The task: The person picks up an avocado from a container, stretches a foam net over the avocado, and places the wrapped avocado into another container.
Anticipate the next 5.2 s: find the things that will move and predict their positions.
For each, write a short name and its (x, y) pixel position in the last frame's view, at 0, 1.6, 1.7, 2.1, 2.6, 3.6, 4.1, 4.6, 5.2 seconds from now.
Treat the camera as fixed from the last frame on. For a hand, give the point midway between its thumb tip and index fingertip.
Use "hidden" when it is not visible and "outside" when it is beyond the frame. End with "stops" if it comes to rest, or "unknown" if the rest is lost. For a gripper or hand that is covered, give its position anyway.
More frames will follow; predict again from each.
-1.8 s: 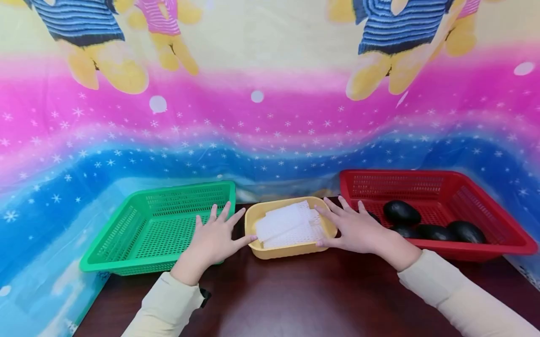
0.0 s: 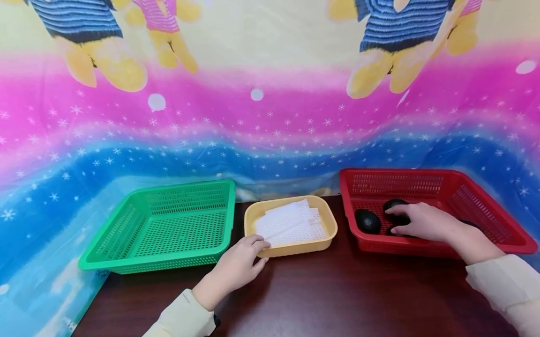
dark avocado: hidden (394, 229) (394, 228) (397, 221) (396, 215) (370, 225) (348, 246) (324, 265) (311, 279)
right hand: (392, 224) (394, 233) (394, 231) (395, 225) (392, 219) (364, 225) (342, 247) (319, 267) (305, 281)

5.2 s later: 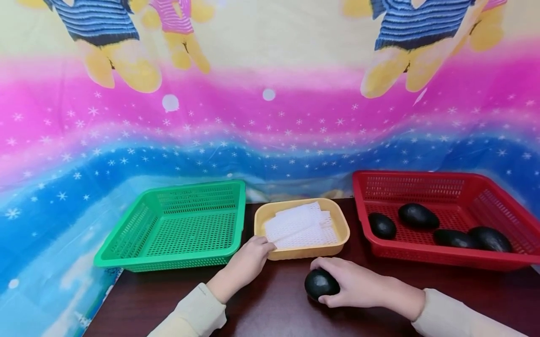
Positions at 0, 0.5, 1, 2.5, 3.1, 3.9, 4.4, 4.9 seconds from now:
dark avocado: (322, 285) (318, 288) (319, 289) (321, 297) stops
left hand: (274, 253) (274, 253) (278, 255) (289, 225) (287, 225) (285, 220) (282, 226) (278, 236)
right hand: (317, 287) (313, 290) (314, 294) (317, 300) (318, 300) (316, 292) (315, 281) (317, 258)

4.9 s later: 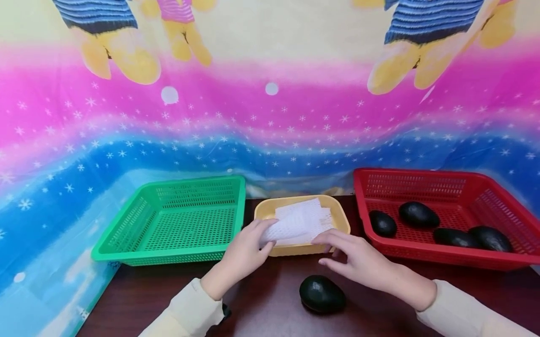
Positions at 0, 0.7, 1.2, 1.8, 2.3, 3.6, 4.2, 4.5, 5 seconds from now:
white foam net sleeve: (284, 227) (291, 242) (293, 251) (292, 255) (290, 257) (286, 262) stops
left hand: (279, 232) (285, 246) (288, 255) (278, 253) (268, 251) (265, 247) (261, 246) (274, 252) (276, 251)
right hand: (318, 256) (313, 249) (311, 261) (316, 264) (324, 262) (317, 274) (322, 277) (314, 274) (307, 283)

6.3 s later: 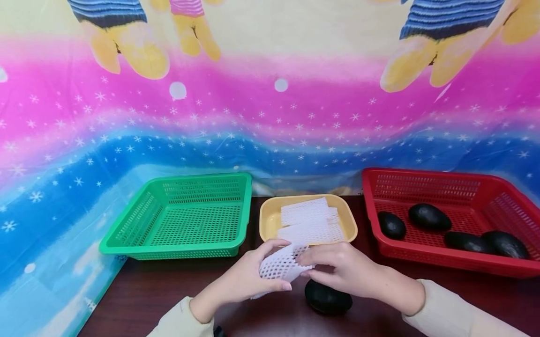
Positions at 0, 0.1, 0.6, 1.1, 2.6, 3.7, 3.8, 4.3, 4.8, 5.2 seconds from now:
dark avocado: (328, 297) (328, 297) (328, 297) (328, 297) (328, 296) (338, 273) (338, 271) (333, 263) (322, 265) (315, 267)
white foam net sleeve: (282, 266) (283, 267) (276, 254) (265, 254) (273, 266) (272, 265) (273, 265) (277, 270) stops
left hand: (293, 264) (295, 266) (287, 254) (274, 254) (281, 269) (279, 270) (280, 271) (282, 277) (286, 277) (288, 273)
right hand: (302, 275) (302, 275) (304, 261) (320, 274) (324, 296) (334, 275) (335, 273) (330, 264) (319, 267) (312, 268)

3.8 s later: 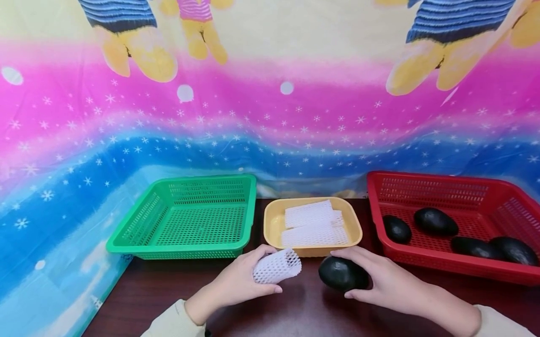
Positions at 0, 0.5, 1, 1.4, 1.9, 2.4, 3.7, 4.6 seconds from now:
dark avocado: (343, 274) (337, 265) (326, 267) (320, 269) (312, 269) (305, 271) (302, 269) (301, 268)
white foam net sleeve: (277, 267) (281, 272) (283, 273) (283, 271) (282, 269) (285, 271) (292, 270) (296, 268)
left hand: (283, 273) (286, 278) (289, 279) (292, 275) (294, 272) (297, 274) (297, 270) (303, 271)
right hand: (339, 276) (334, 267) (323, 270) (316, 271) (314, 271) (316, 273) (313, 271) (319, 269)

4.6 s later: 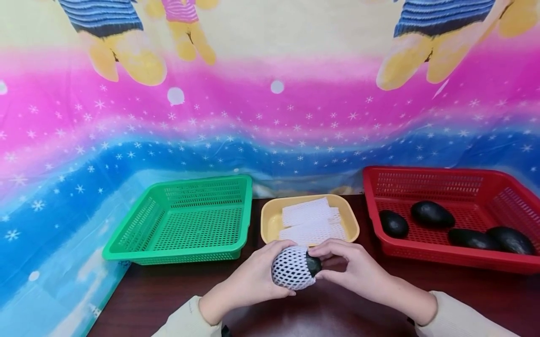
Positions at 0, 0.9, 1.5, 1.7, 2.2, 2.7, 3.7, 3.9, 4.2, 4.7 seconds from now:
dark avocado: (298, 268) (297, 267) (296, 264) (295, 265) (298, 268) (292, 262) (291, 264) (292, 267) (290, 263) (269, 243)
white foam net sleeve: (293, 268) (297, 267) (298, 264) (299, 265) (302, 268) (297, 262) (295, 264) (296, 267) (294, 263) (273, 242)
left hand: (300, 270) (302, 268) (299, 265) (301, 269) (300, 270) (296, 265) (297, 266) (297, 268) (295, 263) (278, 243)
right hand: (315, 268) (320, 264) (322, 265) (321, 266) (324, 265) (325, 265) (315, 266) (314, 269) (316, 267) (325, 244)

